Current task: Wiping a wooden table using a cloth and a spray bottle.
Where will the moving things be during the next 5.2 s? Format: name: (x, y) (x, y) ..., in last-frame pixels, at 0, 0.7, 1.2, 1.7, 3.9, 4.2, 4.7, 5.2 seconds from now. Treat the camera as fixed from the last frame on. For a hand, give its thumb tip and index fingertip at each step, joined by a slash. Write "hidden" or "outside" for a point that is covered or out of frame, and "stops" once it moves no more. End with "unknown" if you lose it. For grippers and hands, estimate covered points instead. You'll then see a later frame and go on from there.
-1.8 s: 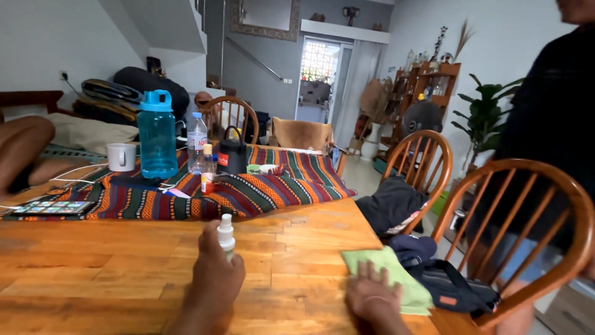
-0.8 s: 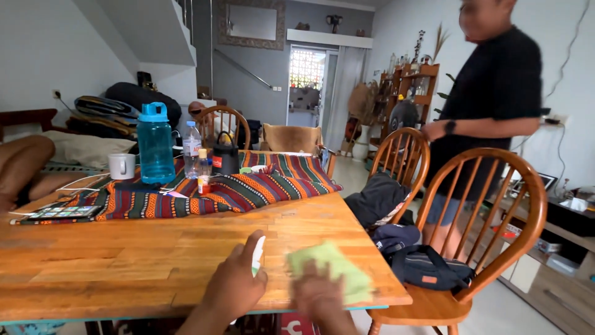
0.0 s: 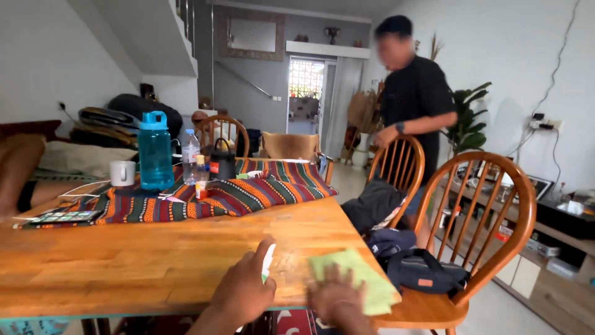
green cleaning cloth: (353, 280) (369, 266) (348, 257) (346, 252) hidden (294, 234) stops
small spray bottle with white nozzle: (266, 271) (278, 269) (279, 268) (260, 269) hidden hidden (233, 232) (240, 226)
colorful striped tablecloth: (223, 194) (223, 194) (223, 194) (223, 194) (223, 194) (236, 201) (239, 202) (240, 196)
left hand: (270, 278)/(269, 237) (282, 280)/(283, 237) (282, 278)/(285, 238) (261, 280)/(266, 241) unknown
right hand: (307, 282)/(322, 265) (340, 276)/(347, 261) (311, 275)/(320, 257) (314, 269)/(324, 252) unknown

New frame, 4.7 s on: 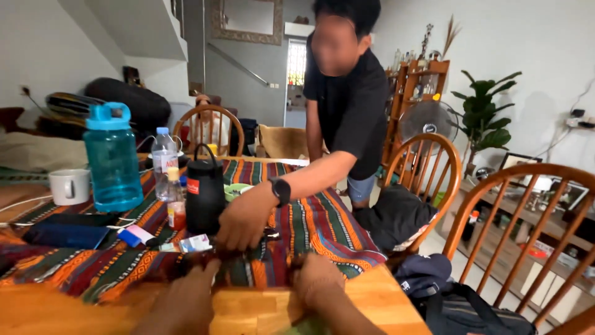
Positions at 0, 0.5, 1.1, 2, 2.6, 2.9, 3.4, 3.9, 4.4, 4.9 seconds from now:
green cleaning cloth: (307, 329) (307, 329) outside (331, 319) (402, 316) (380, 317) (343, 321) outside outside outside
small spray bottle with white nozzle: (213, 282) (222, 276) (245, 291) (228, 328) (246, 333) (253, 319) (237, 334) outside outside outside
colorful striped tablecloth: (218, 249) (220, 238) (205, 235) stops
left hand: (204, 303)/(213, 267) (220, 279)/(226, 251) (241, 308)/(247, 267) outside/(233, 288) (247, 330)/(255, 298) (248, 330)/(260, 288) outside/(243, 297) outside/(264, 321) outside/(244, 330) outside/(261, 334)
right hand: (298, 283)/(296, 272) (298, 253)/(302, 249) (288, 318)/(317, 309) (275, 322)/(301, 286) (366, 330)/(380, 306) unknown

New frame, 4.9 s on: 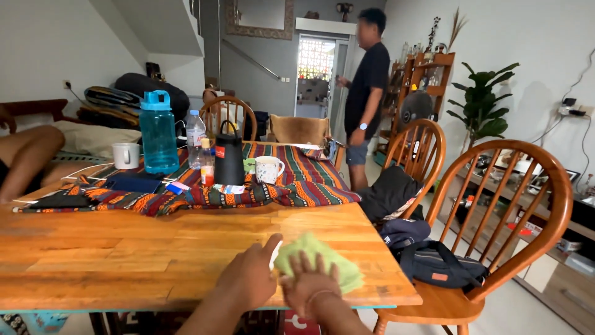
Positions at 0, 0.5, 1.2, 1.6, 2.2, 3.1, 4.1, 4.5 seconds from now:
green cleaning cloth: (318, 263) (387, 267) (384, 269) (249, 270) (299, 242) (281, 231) (263, 238) (376, 255)
small spray bottle with white nozzle: (274, 261) (261, 265) (240, 251) (214, 238) (225, 226) (230, 222) (235, 226) (230, 238)
left hand: (268, 275)/(275, 235) (258, 276)/(262, 236) (242, 260)/(244, 217) (220, 247)/(221, 205) (227, 234)/(228, 200) (233, 229)/(233, 196) (241, 234)/(240, 200) (235, 246)/(232, 209)
right hand: (290, 281)/(297, 257) (370, 276)/(374, 258) (341, 278)/(346, 260) (215, 297)/(221, 274) (270, 265)/(270, 248) (267, 262)/(266, 248) (239, 277)/(242, 238) (343, 262)/(351, 242)

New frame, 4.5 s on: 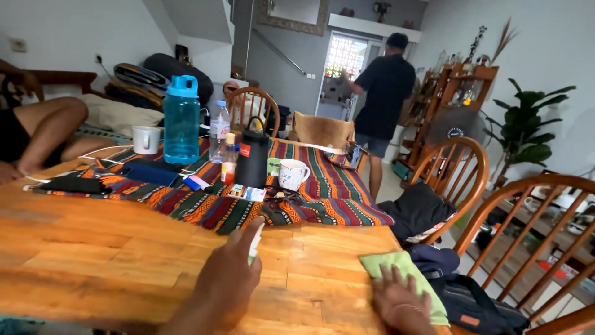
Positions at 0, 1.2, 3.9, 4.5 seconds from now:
green cleaning cloth: (403, 283) (297, 261) (228, 270) (138, 273)
small spray bottle with white nozzle: (253, 250) (236, 210) (330, 267) (335, 266)
left hand: (257, 259)/(258, 217) (254, 217)/(227, 192) outside/(303, 303) (192, 271)/(166, 247)
right hand: (366, 286)/(376, 264) (317, 245)/(305, 255) (322, 281)/(326, 240) (324, 277)/(332, 234)

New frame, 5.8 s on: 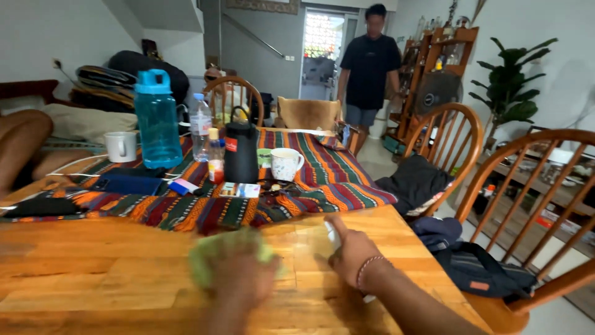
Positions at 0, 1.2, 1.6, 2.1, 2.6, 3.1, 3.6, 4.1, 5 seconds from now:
green cleaning cloth: (232, 257) (355, 255) (252, 265) (222, 288) (250, 277) (292, 272) (293, 241) (282, 247) (265, 282)
small spray bottle with white nozzle: (336, 244) (412, 217) (336, 224) (358, 244) (356, 256) (352, 251) stops
left hand: (276, 258)/(251, 235) (389, 270)/(375, 244) (277, 268)/(278, 256) (227, 322)/(234, 291) (264, 258)/(257, 250) (300, 218)/(296, 227) (228, 212)/(236, 215) (238, 225)/(230, 226) (184, 282)/(189, 276)
right hand: (332, 259)/(329, 218) (395, 224)/(417, 191) (324, 223)/(342, 188) (347, 247)/(370, 224) (351, 224)/(388, 207) (296, 252)/(294, 246) (338, 193)/(332, 188) (342, 189)/(339, 191) (347, 253)/(333, 245)

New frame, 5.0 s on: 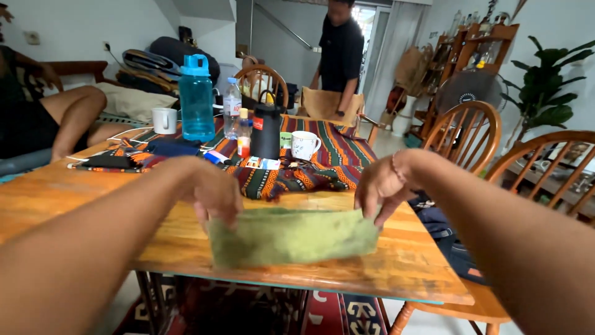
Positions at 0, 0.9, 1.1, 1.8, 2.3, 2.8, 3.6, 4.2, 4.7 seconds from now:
green cleaning cloth: (293, 236) (291, 248) (290, 247) (291, 235) (280, 238) (288, 243) (288, 149) (283, 238) (300, 247)
left hand: (231, 224)/(233, 222) (223, 283)/(222, 272) (227, 264)/(224, 259) (234, 210)/(240, 195) (228, 240)/(229, 232) (239, 237)/(242, 207) (236, 152)/(245, 141) (221, 253)/(224, 249) (280, 235)/(278, 234)
right hand: (365, 217)/(353, 212) (354, 291)/(355, 278) (356, 270)/(360, 266) (342, 210)/(328, 195) (335, 265)/(335, 254) (328, 236)/(321, 224) (328, 154)/(335, 143) (342, 274)/(345, 262) (335, 219)/(335, 213)

